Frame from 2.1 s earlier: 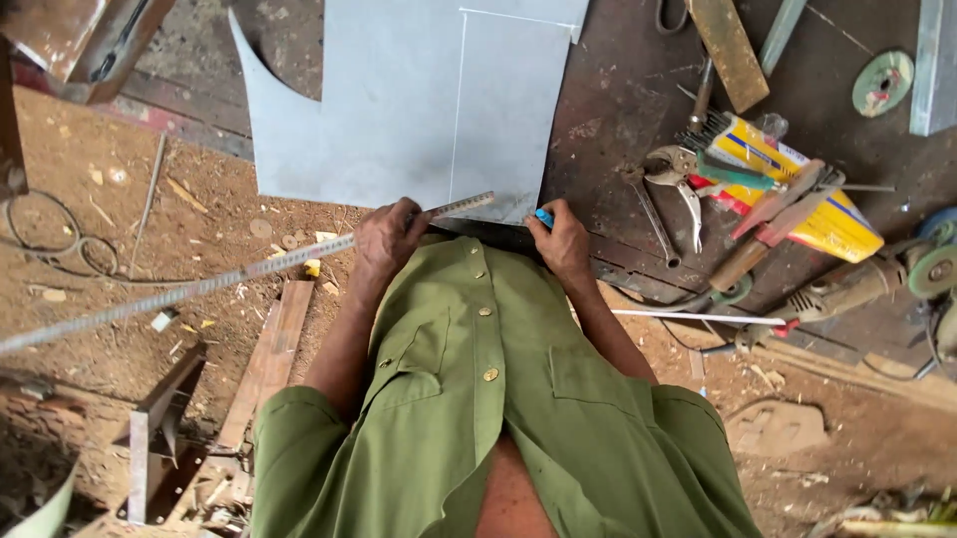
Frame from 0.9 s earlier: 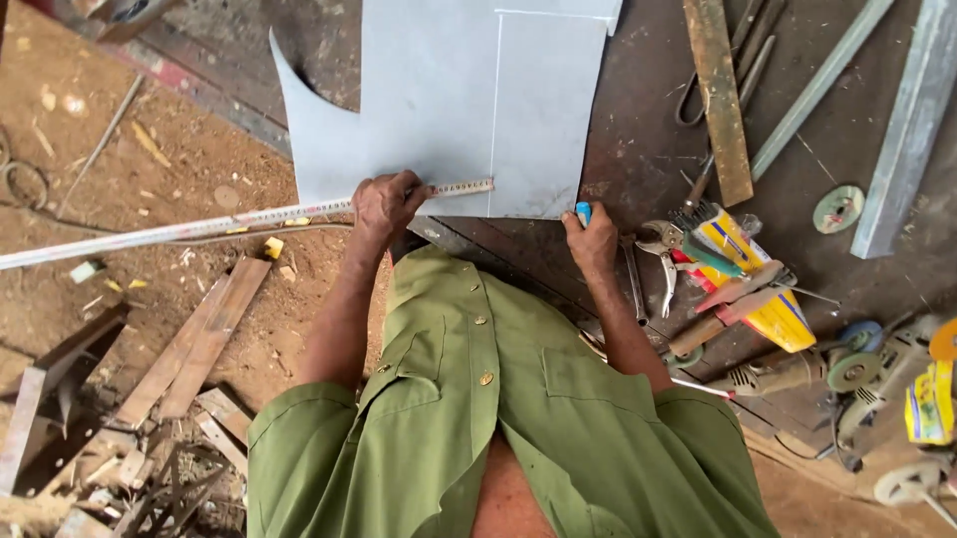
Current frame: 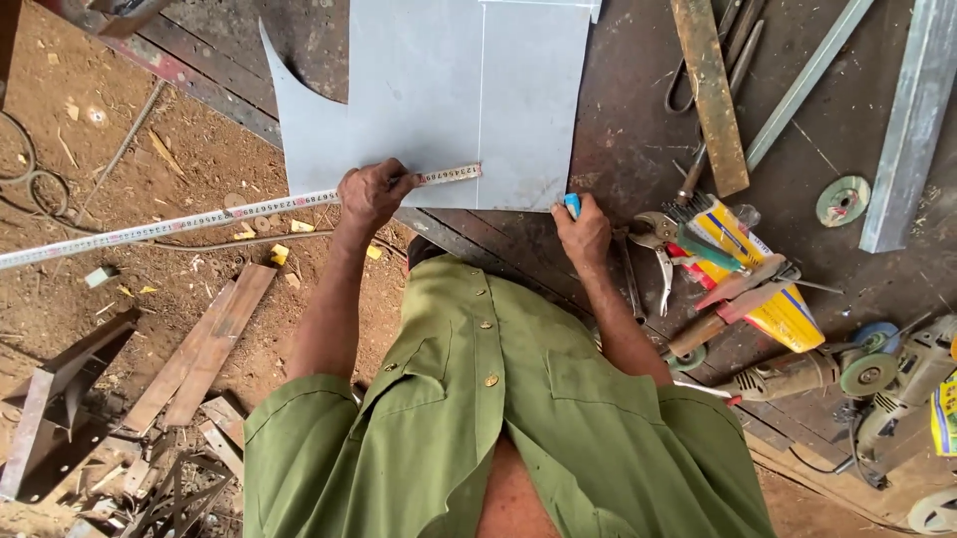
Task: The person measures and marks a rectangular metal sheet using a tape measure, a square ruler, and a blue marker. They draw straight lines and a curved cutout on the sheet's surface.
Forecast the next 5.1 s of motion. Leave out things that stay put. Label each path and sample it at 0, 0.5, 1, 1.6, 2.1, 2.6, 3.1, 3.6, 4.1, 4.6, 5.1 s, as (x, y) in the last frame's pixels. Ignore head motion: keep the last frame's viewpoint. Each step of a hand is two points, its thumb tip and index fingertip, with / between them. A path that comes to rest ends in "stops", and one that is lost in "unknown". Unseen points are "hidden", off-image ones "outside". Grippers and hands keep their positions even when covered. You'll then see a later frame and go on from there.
white tape measure blade: (251, 211) (248, 214) (271, 180) (291, 179) (296, 174) (296, 174) (286, 182) (281, 182) stops
blue marker pen: (573, 205) (575, 206) (543, 139) (545, 192) (535, 195) (528, 183) (508, 112) (505, 90) (503, 75) (509, 70) (509, 69)
left hand: (418, 177)/(404, 179) (416, 180)/(403, 181) (414, 108)/(403, 114) (412, 103)/(403, 108) stops
right hand: (557, 208)/(572, 204) (561, 213)/(575, 210) (536, 143)/(532, 137) (536, 195)/(541, 189) (526, 200)/(531, 194) (518, 187)/(526, 182) (497, 117)/(504, 113) (493, 95)/(502, 91) (492, 81)/(501, 78) (495, 74)/(506, 74) (498, 74)/(508, 74)

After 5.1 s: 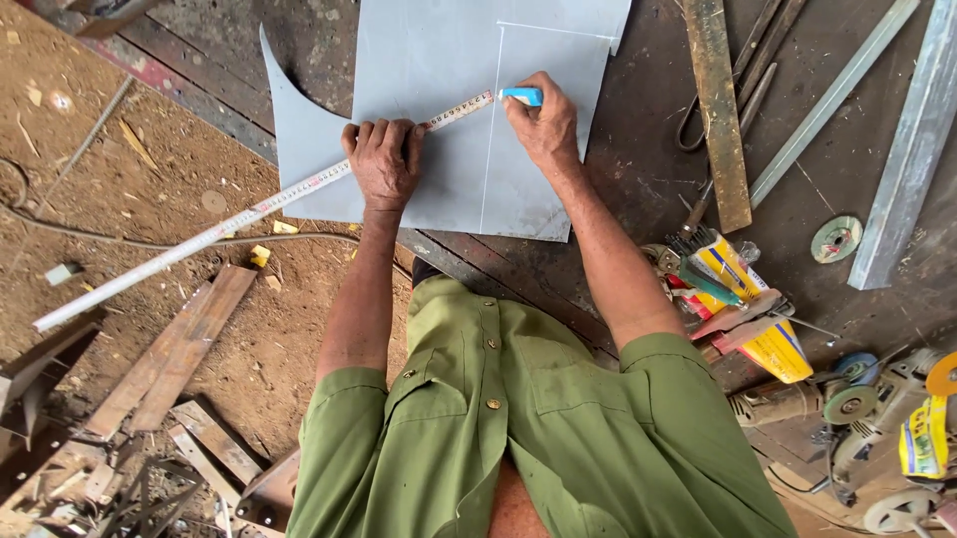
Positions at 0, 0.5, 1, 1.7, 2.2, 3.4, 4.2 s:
white tape measure blade: (269, 205) (279, 235) (348, 262) (334, 296) (328, 267) (319, 276) (315, 268)
blue marker pen: (520, 96) (569, 65) (591, 140) (550, 164) (543, 104) (444, 124) (444, 125)
grey metal sheet with curved cutout: (464, 97) (464, 97) (452, 64) (384, 113) (376, 102) (387, 121) (387, 121)
left hand: (418, 123)/(408, 132) (427, 124)/(420, 131) (439, 136)/(437, 132) (397, 154)/(396, 152) (412, 137)/(408, 137) (397, 132)/(397, 142) (404, 136)/(391, 146)
right hand: (509, 99)/(519, 100) (552, 67)/(562, 69) (574, 138)/(586, 137) (528, 171)/(541, 165) (527, 107)/(536, 103) (432, 131)/(436, 122) (434, 132)/(437, 124)

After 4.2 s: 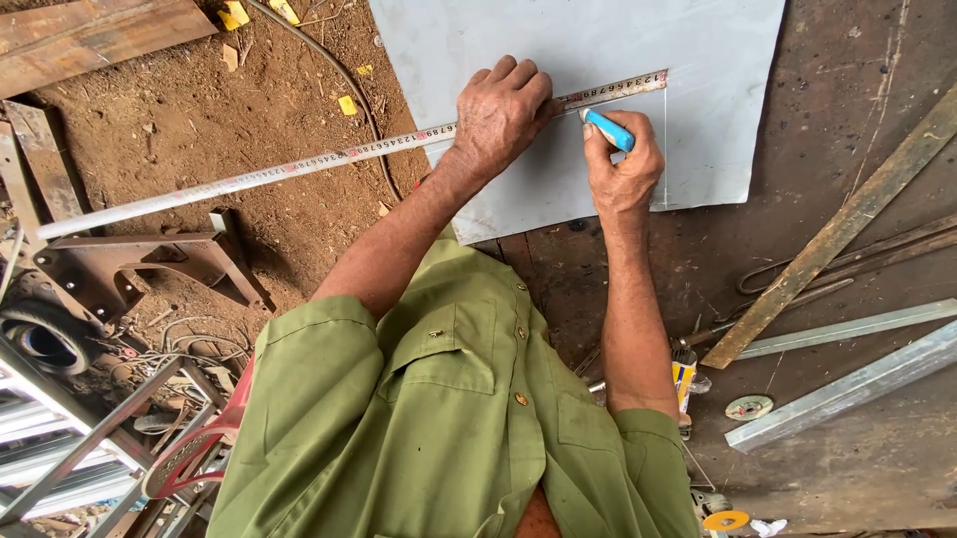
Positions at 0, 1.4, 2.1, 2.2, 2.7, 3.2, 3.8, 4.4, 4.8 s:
white tape measure blade: (356, 152) (355, 153) (352, 155) (353, 153) (359, 154) (384, 161) (503, 115) outside (253, 56)
blue marker pen: (607, 129) (613, 130) (611, 128) (610, 127) (649, 179) (743, 172) (731, 163) (793, 138) (775, 217)
grey metal sheet with curved cutout: (568, 87) (568, 87) (568, 87) (568, 87) (568, 87) (576, 66) (567, 65) (618, 89) (627, 131)
left hand: (551, 93)/(534, 95) (548, 95)/(533, 97) (548, 93)/(533, 97) (546, 91)/(532, 97) (556, 99)/(535, 98) (561, 108)/(533, 106) (535, 100)/(521, 103) (539, 4)/outside (489, 61)/(482, 53)
right hand: (593, 126)/(601, 121) (599, 127)/(607, 124) (597, 126)/(606, 121) (597, 126)/(606, 122) (632, 173)/(642, 166) (721, 160)/(726, 169) (718, 154)/(722, 162) (776, 130)/(778, 144) (758, 215)/(746, 219)

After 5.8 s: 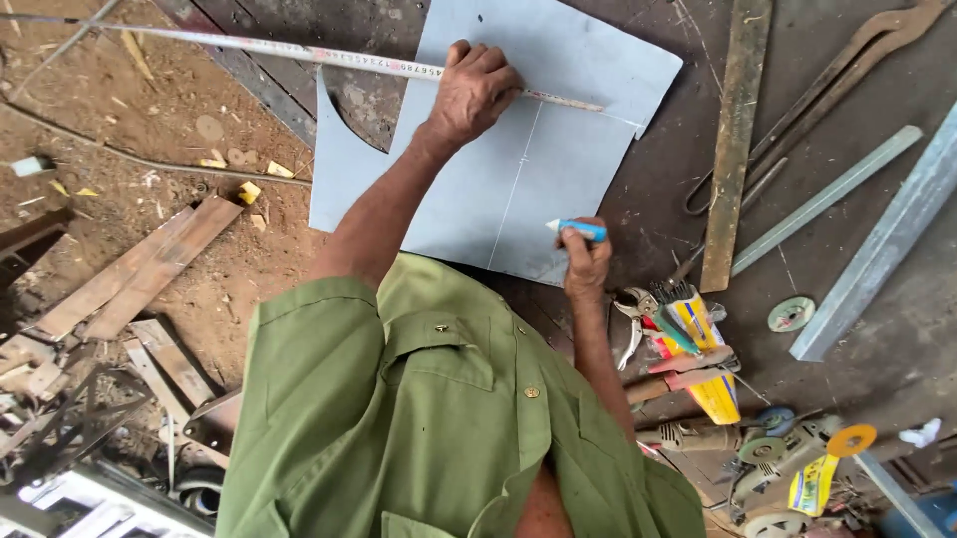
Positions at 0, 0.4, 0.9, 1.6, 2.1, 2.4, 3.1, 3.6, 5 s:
white tape measure blade: (321, 55) (346, 55) (325, 44) (348, 50) (354, 56) (334, 120) (318, 252) (475, 106) (328, 313)
blue marker pen: (579, 229) (584, 218) (640, 157) (628, 127) (624, 201) (588, 278) (621, 313) (677, 206) (623, 231)
grey metal sheet with curved cutout: (501, 146) (501, 146) (501, 146) (501, 146) (501, 146) (501, 146) (501, 146) (501, 146) (482, 194)
left hand: (508, 78)/(509, 82) (524, 74)/(518, 82) (522, 77)/(517, 78) (519, 80)/(514, 80) (517, 88)/(513, 86) (473, 170)/(462, 172) (441, 252)/(426, 258) (568, 138)/(540, 144) (384, 220)/(380, 225)
right hand: (566, 229)/(569, 228) (572, 215)/(576, 213) (624, 153)/(636, 155) (615, 122)/(624, 127) (611, 198)/(619, 199) (572, 274)/(580, 279) (607, 311)/(611, 304) (662, 198)/(679, 193) (600, 228)/(613, 223)

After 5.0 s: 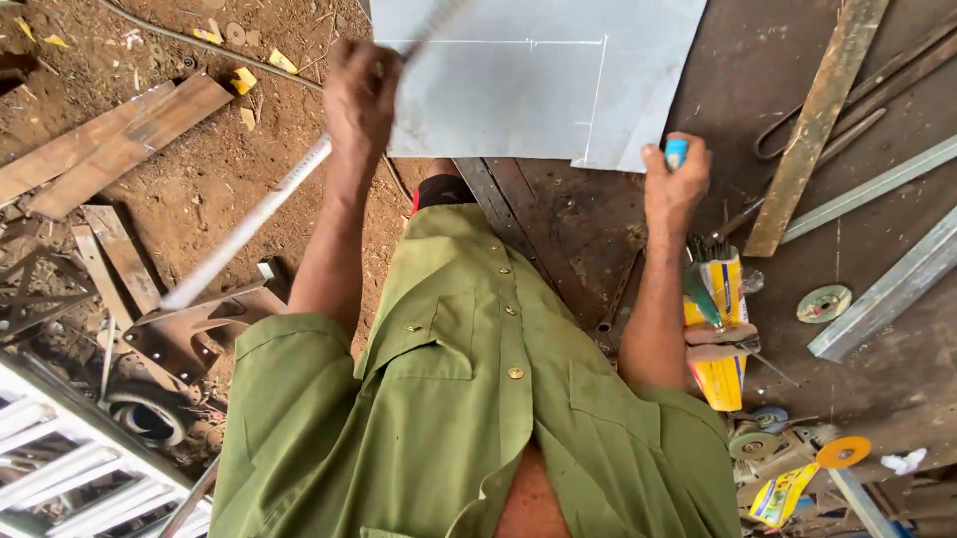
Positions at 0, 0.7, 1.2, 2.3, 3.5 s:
white tape measure blade: (307, 164) (324, 159) (307, 155) (287, 152) (301, 153)
blue marker pen: (676, 152) (665, 208) (574, 175) (542, 155) (552, 188)
grey metal sheet with curved cutout: (523, 67) (526, 92) stops
left hand: (400, 58)/(394, 67) (496, 142)/(489, 138) (500, 138)/(489, 137) stops
right hand: (650, 145)/(667, 142) (657, 206)/(659, 201) (562, 180)/(573, 170) (529, 158)/(540, 149) (540, 191)/(549, 184)

